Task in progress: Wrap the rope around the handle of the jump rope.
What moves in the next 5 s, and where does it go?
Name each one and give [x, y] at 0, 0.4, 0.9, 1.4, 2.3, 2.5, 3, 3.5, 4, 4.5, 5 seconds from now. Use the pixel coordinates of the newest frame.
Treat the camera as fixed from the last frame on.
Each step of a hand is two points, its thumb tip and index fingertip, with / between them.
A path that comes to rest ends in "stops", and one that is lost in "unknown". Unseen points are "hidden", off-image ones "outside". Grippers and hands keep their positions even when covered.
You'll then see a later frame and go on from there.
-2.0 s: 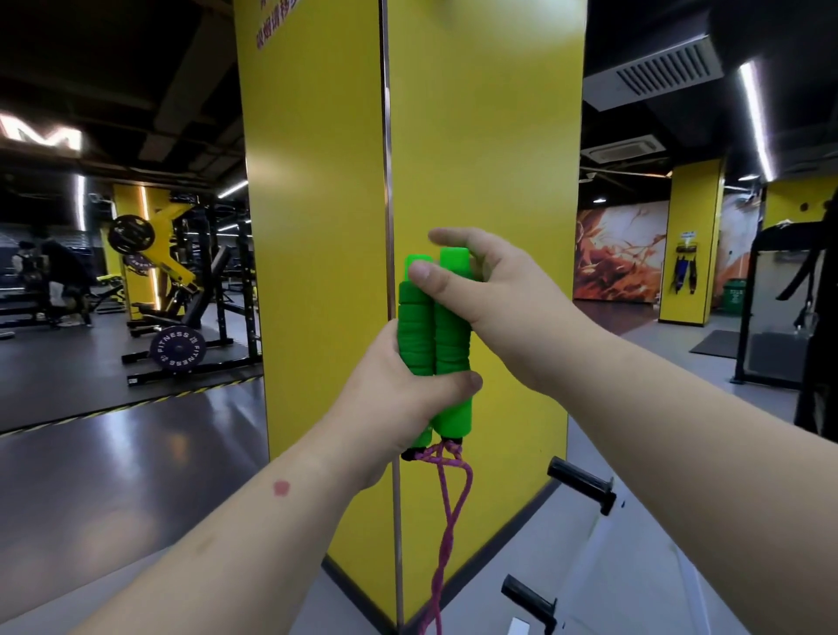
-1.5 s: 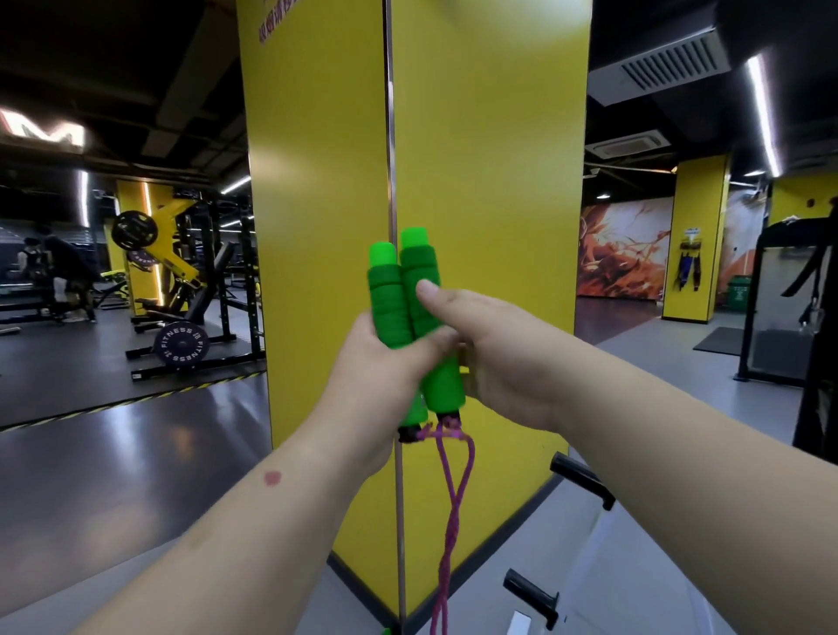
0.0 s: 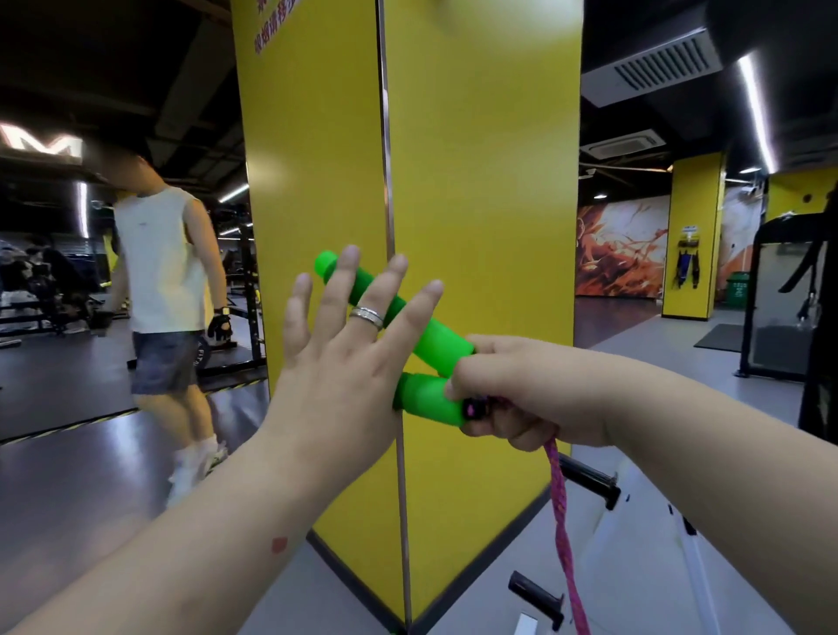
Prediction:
pink jump rope with green handles: [419, 351] [393, 360] [383, 373] [397, 411] [402, 431] [430, 414] [359, 383] [416, 414] [334, 359] [377, 457] [394, 381]
left hand: [374, 394]/[418, 290] [367, 387]/[379, 367] [398, 416]/[391, 398] [361, 413]/[380, 396] [369, 428]/[386, 407] [407, 437]/[411, 400] [333, 393]/[331, 367] [408, 443]/[420, 404] [325, 379]/[317, 359] [338, 443]/[359, 422] [389, 412]/[406, 353]
right hand: [447, 395]/[455, 388] [475, 313]/[464, 331] [462, 308]/[453, 338] [410, 376]/[430, 373] [401, 380]/[414, 373] [430, 379]/[434, 378] [398, 403]/[421, 416] [433, 392]/[446, 402] [463, 457]/[460, 485] [437, 280]/[427, 307] [436, 407]/[449, 442]

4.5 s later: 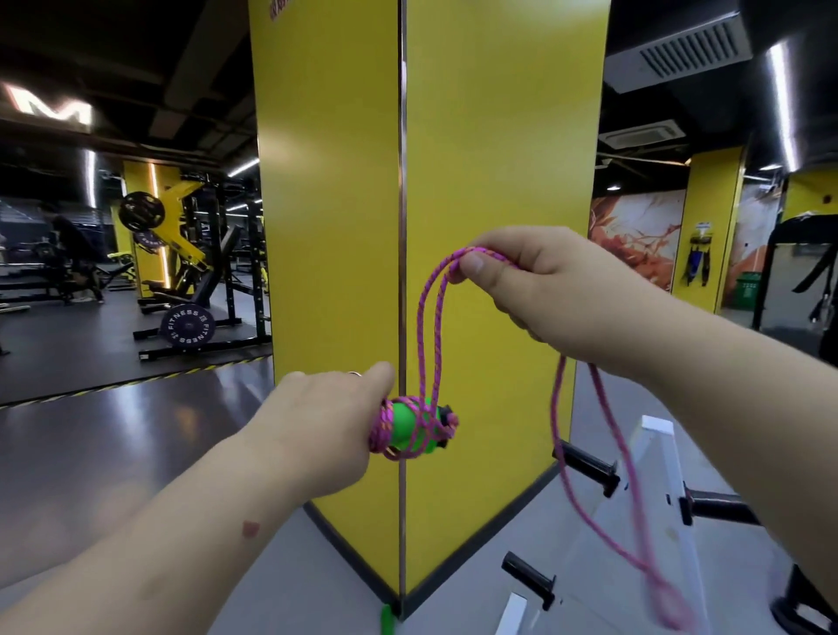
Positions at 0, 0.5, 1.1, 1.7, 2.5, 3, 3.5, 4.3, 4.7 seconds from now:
pink jump rope with green handles: [390, 427] [410, 353] [358, 352] [328, 343] [379, 370] [342, 348] [331, 327] [324, 315] [330, 311]
left hand: [349, 414]/[372, 394] [405, 382]/[426, 325] [333, 371]/[345, 345] [309, 367]/[318, 342] [407, 409]/[406, 352] [379, 339]/[379, 332] [365, 309]/[374, 305] [350, 285]/[358, 284] [356, 282]/[367, 282]
right hand: [462, 251]/[450, 280] [449, 383]/[461, 417] [468, 380]/[490, 407] [453, 415]/[449, 411] [429, 369]/[429, 404] [425, 413]/[460, 434] [414, 405]/[408, 444] [423, 375]/[414, 386] [409, 387]/[415, 386]

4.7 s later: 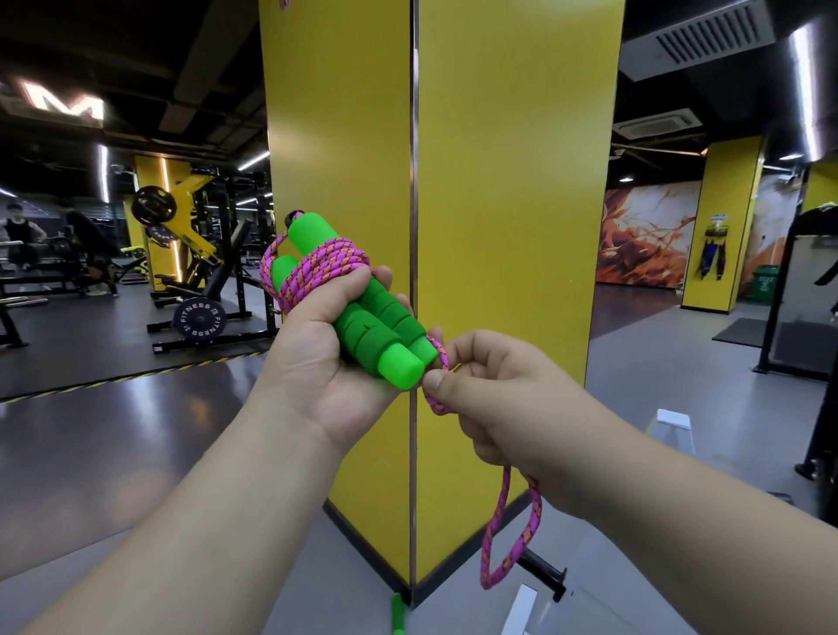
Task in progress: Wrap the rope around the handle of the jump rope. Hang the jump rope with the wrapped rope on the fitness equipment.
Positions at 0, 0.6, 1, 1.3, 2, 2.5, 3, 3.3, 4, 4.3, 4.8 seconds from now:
pink jump rope with green handles: [348, 299] [398, 322] [407, 363] [419, 399] [513, 515] [548, 484] [559, 466] [559, 464] [569, 477] [601, 492] [598, 487]
left hand: [374, 269]/[385, 269] [439, 326]/[421, 323] [394, 387]/[392, 354] [407, 424]/[414, 364] [530, 527]/[510, 474] [545, 495]/[536, 462] [563, 470]/[554, 463] [563, 469]/[556, 463] [577, 471]/[566, 470] [609, 494]/[588, 475] [606, 502]/[585, 478]
right hand: [427, 375]/[434, 374] [452, 339]/[429, 352] [468, 360]/[457, 366] [495, 370]/[483, 373] [526, 476]/[530, 485] [554, 457]/[556, 465] [562, 430]/[563, 434] [573, 428]/[572, 433] [595, 434]/[592, 436] [605, 443]/[607, 447] [613, 451]/[615, 449]

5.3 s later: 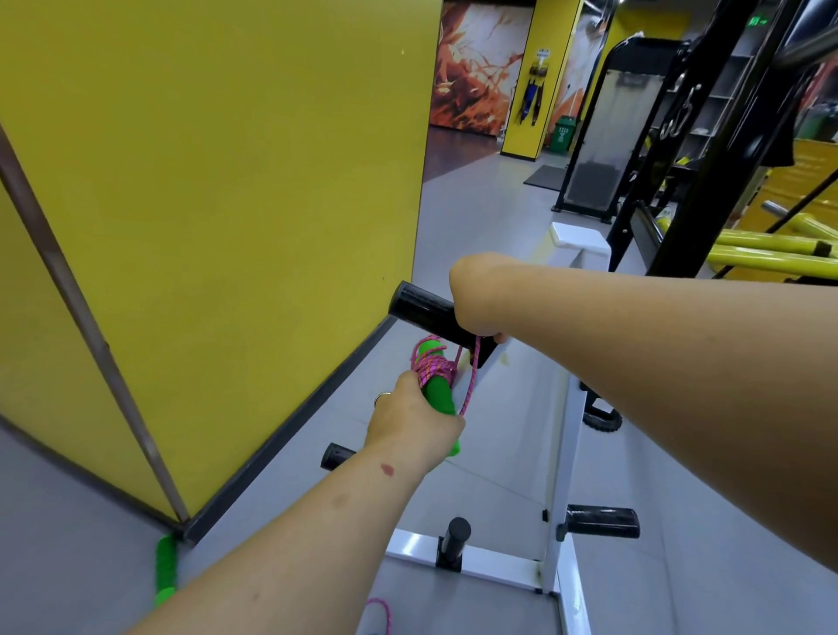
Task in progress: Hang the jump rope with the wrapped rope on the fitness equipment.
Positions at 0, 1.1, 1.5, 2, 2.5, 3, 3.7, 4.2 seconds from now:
pink jump rope with green handles: [437, 388] [342, 341] [177, 287] hidden hidden hidden hidden hidden
left hand: [455, 417]/[429, 389] [352, 388]/[345, 335] [150, 406]/[215, 294] unknown
right hand: [483, 308]/[490, 311] [376, 261]/[365, 261] [243, 229]/[203, 195] unknown

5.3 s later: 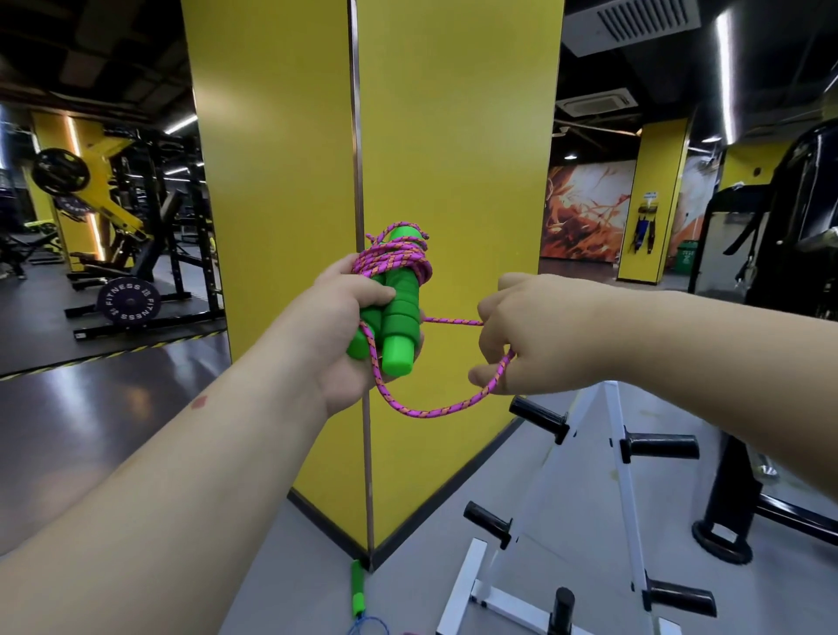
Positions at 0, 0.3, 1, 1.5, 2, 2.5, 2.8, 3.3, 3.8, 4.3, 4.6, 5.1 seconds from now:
pink jump rope with green handles: [392, 293] [424, 321] [392, 284] [379, 276] [398, 288] [414, 330] [405, 336] [401, 333] [418, 328] [432, 351] [448, 372] [476, 340]
left hand: [390, 302]/[386, 254] [423, 330]/[431, 261] [401, 294]/[369, 230] [388, 282]/[352, 222] [398, 293]/[389, 244] [415, 342]/[414, 259] [397, 366]/[427, 276] [370, 360]/[413, 271] [384, 362]/[419, 271] [401, 352]/[454, 312] [427, 372]/[446, 345] [476, 325]/[433, 281]
right hand: [467, 373]/[518, 370] [472, 300]/[510, 319] [475, 316]/[448, 326] [437, 426]/[460, 442] [425, 365]/[472, 374] [452, 310]/[501, 308] [467, 309]/[487, 310] [476, 308]/[487, 314] [451, 323]/[466, 325] [435, 324]/[449, 321] [447, 340]/[458, 336] [492, 313]/[505, 324]

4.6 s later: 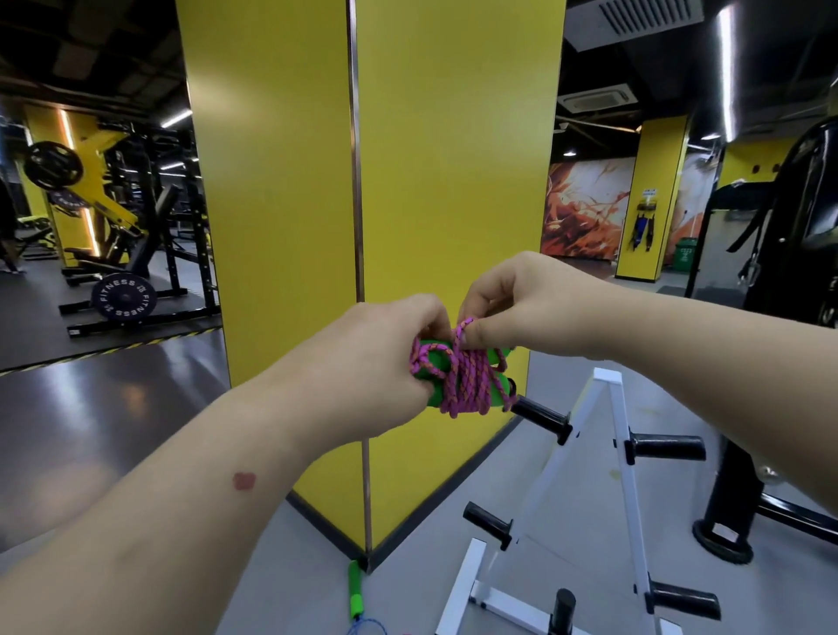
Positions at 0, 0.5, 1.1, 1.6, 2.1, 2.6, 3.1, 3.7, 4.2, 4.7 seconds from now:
pink jump rope with green handles: [453, 374] [481, 340] [482, 358] [490, 394] [509, 371] [485, 385] [466, 377] [454, 374] [450, 365] [450, 392]
left hand: [430, 374]/[450, 345] [482, 323]/[436, 276] [474, 313]/[456, 280] [485, 328]/[472, 291] [507, 339]/[507, 270] [478, 358]/[483, 294] [464, 336]/[461, 286] [457, 315]/[451, 274] [431, 310]/[442, 268] [437, 333]/[461, 297]
right hand: [452, 340]/[462, 336] [498, 310]/[513, 323] [477, 319]/[500, 322] [495, 310]/[474, 295] [512, 281]/[520, 284] [479, 336]/[497, 333] [473, 296]/[470, 312] [485, 286]/[484, 309] [490, 288]/[467, 290] [480, 311]/[470, 324]

